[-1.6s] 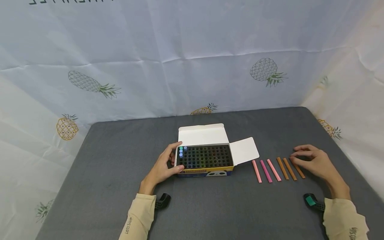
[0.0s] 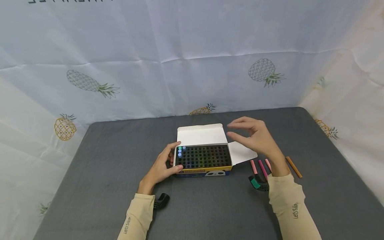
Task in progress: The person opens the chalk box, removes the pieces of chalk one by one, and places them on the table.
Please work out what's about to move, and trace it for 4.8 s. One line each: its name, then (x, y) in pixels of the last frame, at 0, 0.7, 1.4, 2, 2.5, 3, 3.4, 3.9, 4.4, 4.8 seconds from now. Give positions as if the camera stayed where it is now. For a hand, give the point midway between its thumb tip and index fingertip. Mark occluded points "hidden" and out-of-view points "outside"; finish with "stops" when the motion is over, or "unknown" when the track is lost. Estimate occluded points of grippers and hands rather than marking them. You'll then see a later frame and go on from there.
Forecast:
blue chalk stick: (184, 148) (184, 148) (184, 147) (184, 146) (184, 143) (193, 138) (207, 137) (232, 135) (251, 134) (276, 135)
right hand: (231, 133) (185, 150) (183, 150) (182, 148) (184, 139) (193, 137) (211, 135) (237, 131) (259, 130) (285, 133)

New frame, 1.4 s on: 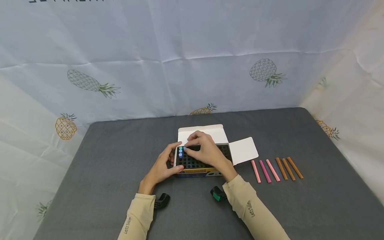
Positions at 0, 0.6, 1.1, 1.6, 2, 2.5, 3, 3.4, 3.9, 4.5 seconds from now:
blue chalk stick: (185, 147) (184, 146) (185, 143) (193, 139) (208, 138) (233, 135) (252, 134) (278, 136) (304, 158) (306, 169)
right hand: (183, 150) (183, 148) (185, 140) (194, 138) (211, 136) (238, 132) (260, 131) (287, 134) (307, 153) (305, 160)

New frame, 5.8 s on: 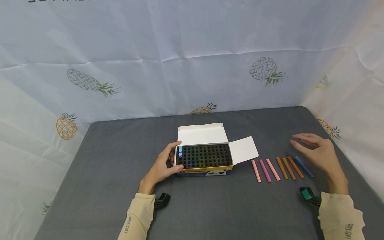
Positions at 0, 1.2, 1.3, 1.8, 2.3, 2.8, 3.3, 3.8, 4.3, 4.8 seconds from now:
blue chalk stick: (181, 154) (181, 154) (181, 154) (181, 154) (181, 154) (180, 154) (179, 149) (178, 147) (182, 145) (193, 141)
right hand: (295, 142) (191, 150) (187, 152) (180, 158) (179, 158) (180, 157) (178, 151) (177, 150) (182, 142) (195, 139)

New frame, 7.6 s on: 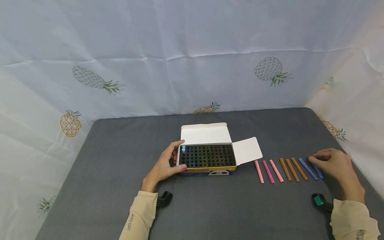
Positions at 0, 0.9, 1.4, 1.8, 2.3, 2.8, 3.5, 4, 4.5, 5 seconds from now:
blue chalk stick: (184, 150) (184, 150) (184, 150) (184, 150) (184, 150) (184, 150) (183, 147) (183, 145) (186, 141) (211, 134)
right hand: (314, 159) (291, 136) (242, 131) (199, 144) (184, 153) (183, 152) (182, 151) (181, 146) (186, 138) (213, 131)

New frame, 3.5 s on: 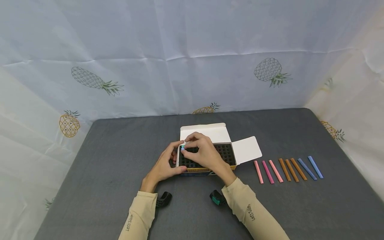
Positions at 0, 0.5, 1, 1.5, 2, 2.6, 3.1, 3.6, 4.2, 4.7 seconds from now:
blue chalk stick: (183, 148) (182, 146) (186, 142) (211, 135) (237, 130) (271, 133) (305, 154) (325, 167) (325, 170) (325, 172)
right hand: (182, 151) (181, 147) (186, 139) (213, 132) (243, 126) (282, 128) (313, 148) (329, 159) (324, 159) (323, 159)

